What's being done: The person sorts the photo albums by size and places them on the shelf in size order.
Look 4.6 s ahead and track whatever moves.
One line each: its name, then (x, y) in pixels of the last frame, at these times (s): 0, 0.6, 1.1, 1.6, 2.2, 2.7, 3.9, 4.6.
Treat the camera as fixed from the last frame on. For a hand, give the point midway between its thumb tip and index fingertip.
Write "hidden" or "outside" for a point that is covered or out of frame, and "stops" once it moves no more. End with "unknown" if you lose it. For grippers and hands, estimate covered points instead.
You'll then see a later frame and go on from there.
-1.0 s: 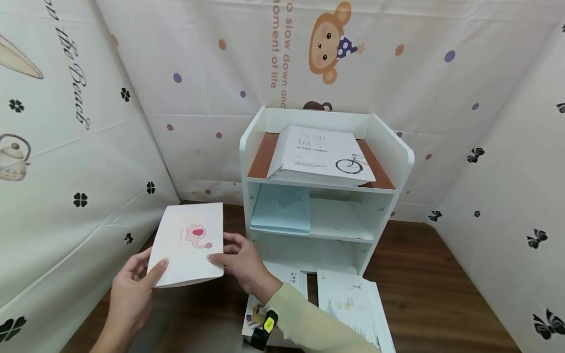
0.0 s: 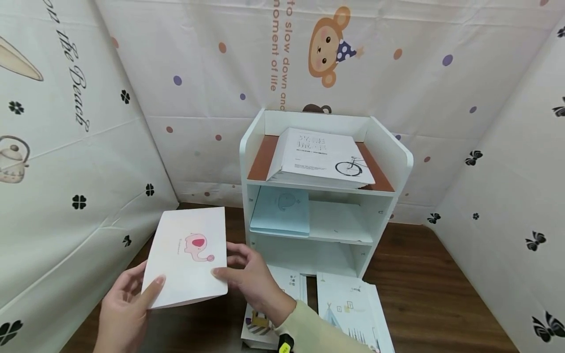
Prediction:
stack of pink elephant albums: (188, 256) (193, 264) (197, 269) (202, 275) (206, 279) (217, 280) (253, 278) (276, 276)
left hand: (157, 269) (160, 283) (161, 288) (166, 293) (169, 298) (179, 298) (218, 298) (242, 294)
right hand: (216, 259) (224, 271) (231, 277) (237, 283) (242, 289) (254, 291) (291, 290) (314, 289)

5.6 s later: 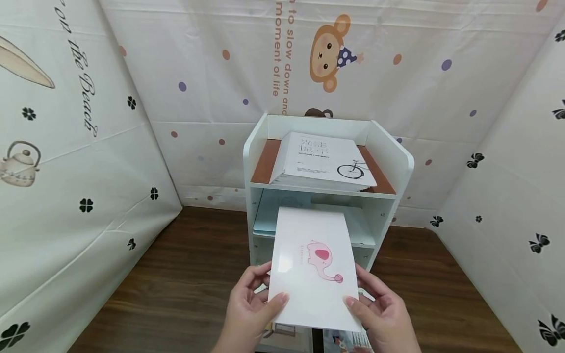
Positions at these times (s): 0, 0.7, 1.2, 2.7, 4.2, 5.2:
stack of pink elephant albums: (314, 266) (333, 256) (343, 248) (349, 243) (349, 236) (346, 223)
left hand: (283, 280) (306, 268) (318, 260) (326, 251) (324, 258) (324, 243)
right hand: (350, 284) (369, 274) (380, 268) (384, 258) (382, 265) (376, 251)

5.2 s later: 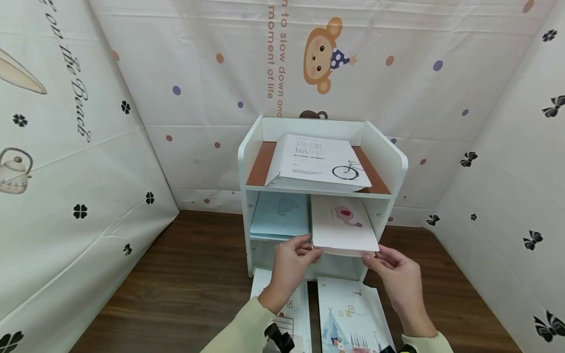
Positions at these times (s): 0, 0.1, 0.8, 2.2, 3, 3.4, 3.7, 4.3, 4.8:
stack of white albums with yellow armchair cover: (287, 315) (287, 315) (287, 315) (287, 315) (287, 315) (287, 315) (287, 315) (287, 315) (277, 308)
left hand: (320, 244) (321, 243) (319, 244) (315, 252) (291, 287) (284, 296) (277, 299) (258, 297) (257, 304)
right hand: (372, 251) (372, 251) (372, 253) (360, 258) (324, 296) (323, 302) (323, 305) (311, 306) (305, 308)

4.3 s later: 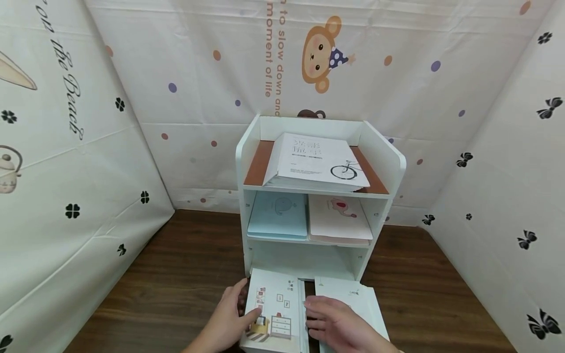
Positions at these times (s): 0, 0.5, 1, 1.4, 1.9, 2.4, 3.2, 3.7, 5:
stack of white albums with yellow armchair cover: (275, 311) (276, 310) (275, 310) (272, 308) (272, 305) (273, 303) (280, 294) (281, 291) (285, 288)

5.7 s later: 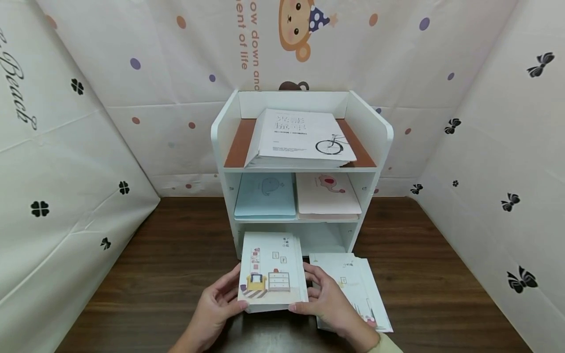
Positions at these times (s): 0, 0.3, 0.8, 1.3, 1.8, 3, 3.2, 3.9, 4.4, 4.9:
stack of white albums with yellow armchair cover: (272, 269) (271, 265) (271, 261) (270, 257) (268, 256) (266, 250) (266, 248) stops
left hand: (246, 287) (244, 283) (244, 277) (245, 273) (244, 270) (244, 262) (244, 260) (243, 257) (240, 266) (240, 266)
right hand: (297, 288) (297, 282) (297, 279) (293, 278) (289, 278) (289, 276) (289, 274) (288, 266) stops

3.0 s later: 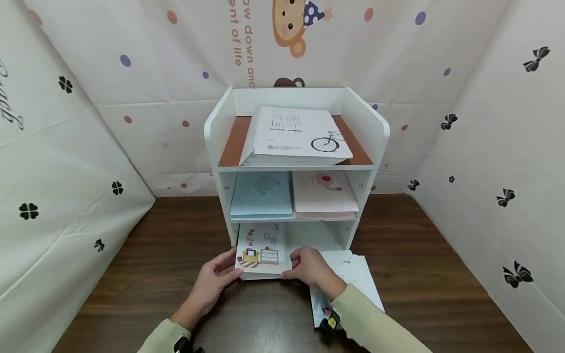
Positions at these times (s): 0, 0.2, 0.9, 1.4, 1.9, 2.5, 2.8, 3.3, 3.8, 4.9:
stack of white albums with yellow armchair cover: (263, 249) (262, 248) (262, 244) (262, 244) (261, 243) (261, 239) stops
left hand: (241, 262) (241, 260) (240, 257) (237, 266) (236, 266) (238, 257) (239, 254) (239, 255) (251, 261) (276, 285)
right hand: (286, 275) (286, 273) (285, 265) (285, 264) (285, 267) (284, 258) (284, 255) (284, 253) (286, 257) (330, 277)

